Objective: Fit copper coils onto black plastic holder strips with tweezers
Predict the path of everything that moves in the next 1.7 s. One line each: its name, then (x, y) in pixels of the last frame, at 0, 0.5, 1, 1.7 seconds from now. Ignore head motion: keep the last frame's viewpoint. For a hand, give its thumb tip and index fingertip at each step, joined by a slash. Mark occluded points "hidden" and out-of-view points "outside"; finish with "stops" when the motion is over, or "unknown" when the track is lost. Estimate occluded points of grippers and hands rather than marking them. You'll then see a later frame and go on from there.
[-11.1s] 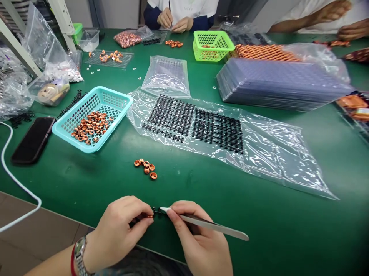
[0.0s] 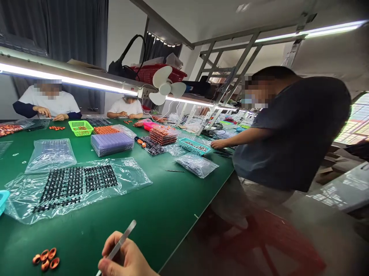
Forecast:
metal tweezers: (117, 248) (125, 260) (111, 269) (111, 263)
right hand: (98, 271)/(105, 255) (101, 274)/outside outside outside

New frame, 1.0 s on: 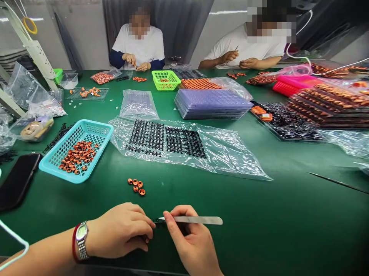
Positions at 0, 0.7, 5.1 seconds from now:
black plastic holder strip: (161, 223) (160, 224) (149, 229)
copper coil: (147, 240) (147, 236) (162, 256)
left hand: (151, 249)/(150, 245) (153, 251)/(153, 245) (169, 263)/(169, 248)

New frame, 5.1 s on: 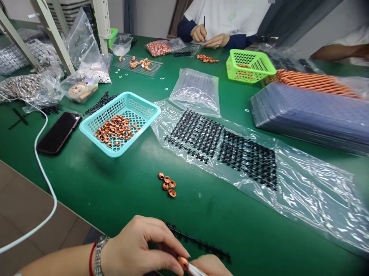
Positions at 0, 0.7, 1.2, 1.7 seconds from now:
black plastic holder strip: (198, 242) (198, 242) (189, 244) (192, 244)
copper coil: (183, 263) (150, 174) hidden hidden
left hand: (191, 275)/(194, 261) (148, 178)/(152, 173) (160, 175)/(168, 176) (167, 234)/(176, 232)

